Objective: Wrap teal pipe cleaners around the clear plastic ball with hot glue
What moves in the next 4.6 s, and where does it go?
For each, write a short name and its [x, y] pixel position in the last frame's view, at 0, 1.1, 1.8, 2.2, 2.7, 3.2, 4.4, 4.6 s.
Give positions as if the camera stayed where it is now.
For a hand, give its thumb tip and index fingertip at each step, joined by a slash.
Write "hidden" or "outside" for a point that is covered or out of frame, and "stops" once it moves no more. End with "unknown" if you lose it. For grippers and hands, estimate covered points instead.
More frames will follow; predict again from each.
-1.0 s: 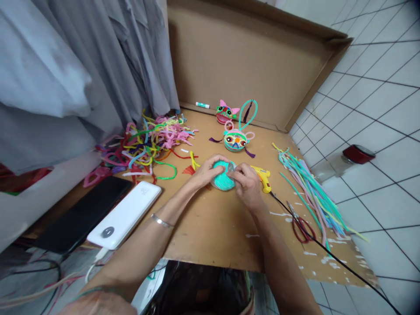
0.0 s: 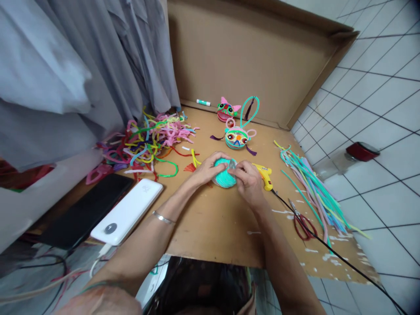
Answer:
left hand: [226, 165]/[230, 160] [223, 162]/[229, 161] [226, 162]/[229, 160] [227, 164]/[230, 160] [226, 164]/[230, 160] [225, 160]/[230, 160] [225, 156]/[230, 156] [226, 157]/[229, 157]
right hand: [235, 172]/[225, 174] [236, 172]/[227, 176] [237, 172]/[226, 175] [237, 171]/[227, 175] [234, 171]/[228, 176] [236, 174]/[228, 176] [226, 178]/[225, 168] [227, 178]/[226, 169]

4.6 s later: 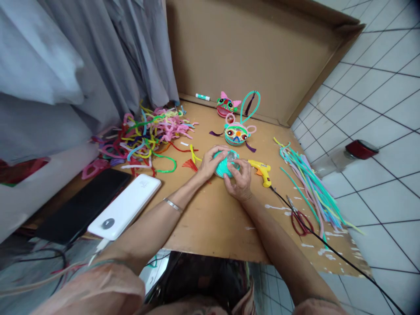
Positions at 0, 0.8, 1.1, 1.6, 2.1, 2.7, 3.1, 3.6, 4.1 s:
left hand: [226, 153]/[229, 153] [233, 167]/[231, 147] [234, 171]/[233, 152] [233, 171]/[234, 154] [233, 167]/[234, 152] [238, 172]/[235, 151] [237, 170]/[235, 151] [235, 169]/[234, 151] [233, 171]/[234, 152]
right hand: [225, 175]/[225, 165] [231, 172]/[236, 159] [233, 172]/[236, 160] [233, 172]/[235, 161] [233, 172]/[242, 156] [236, 172]/[240, 155] stops

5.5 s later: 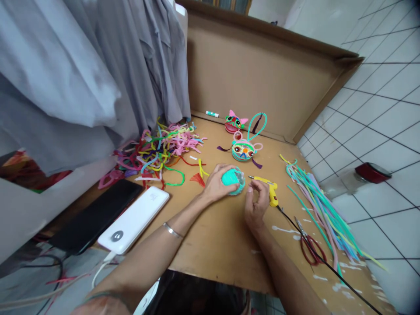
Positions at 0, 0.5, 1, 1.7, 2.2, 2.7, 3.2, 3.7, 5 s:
clear plastic ball with teal wrapping: [234, 181] [236, 185] [242, 185] [238, 182] [240, 183] [240, 183] [238, 181] [238, 186] [238, 188]
left hand: [237, 186]/[236, 169] [238, 194]/[242, 175] [244, 196]/[247, 178] [243, 193]/[245, 176] [245, 194]/[246, 177] [245, 194]/[247, 178] [241, 189]/[242, 171] [239, 193]/[243, 176] [240, 195]/[246, 179]

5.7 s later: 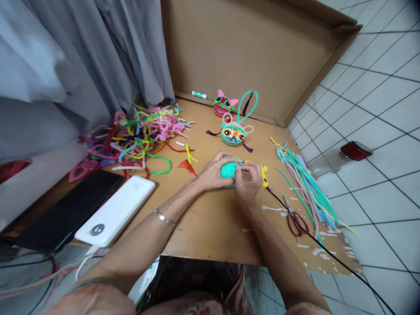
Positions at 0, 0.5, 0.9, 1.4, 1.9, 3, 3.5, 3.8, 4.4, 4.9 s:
teal pipe cleaner: hidden hidden hidden hidden hidden hidden hidden hidden [302, 148] [254, 174]
right hand: [240, 167]/[238, 172] [240, 168]/[237, 172] [240, 167]/[236, 170] [242, 167]/[237, 171] [239, 167]/[235, 170] [284, 155]/[280, 156] [281, 160]/[281, 157] [284, 158]/[286, 156] [291, 133]/[298, 136] [261, 152]/[263, 154]

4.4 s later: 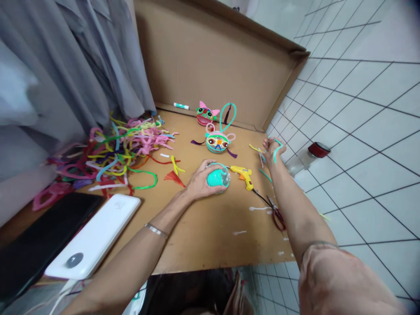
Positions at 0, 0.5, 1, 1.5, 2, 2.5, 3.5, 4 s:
teal pipe cleaner: [278, 150] [239, 178] [221, 193] [222, 200] [222, 199] [222, 201] [222, 199] [222, 195]
left hand: [224, 189]/[222, 170] [221, 183]/[220, 166] [214, 176]/[212, 161] [218, 180]/[217, 165] [218, 181]/[218, 165] [218, 180]/[217, 165] stops
right hand: [268, 138]/[273, 140] [243, 156]/[245, 158] [235, 175]/[226, 173] [223, 173]/[217, 169] [220, 174]/[216, 174] [219, 179]/[215, 177] [222, 175]/[216, 173] [248, 165]/[246, 162]

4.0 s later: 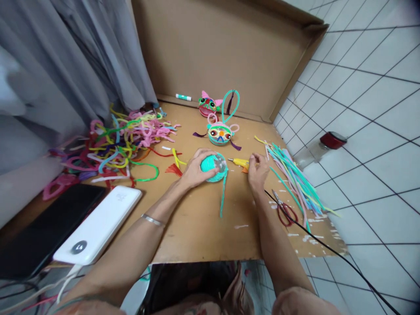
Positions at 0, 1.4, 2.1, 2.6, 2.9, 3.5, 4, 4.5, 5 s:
yellow hot glue gun: [244, 164] [244, 164] [245, 164] [240, 162] [244, 164] [250, 156] [242, 150] stops
right hand: [252, 157]/[249, 155] [234, 158]/[231, 159] [242, 167]/[254, 168] [236, 159]/[234, 159] [242, 163]/[253, 168] [248, 161]/[255, 162] [239, 158]/[246, 151] stops

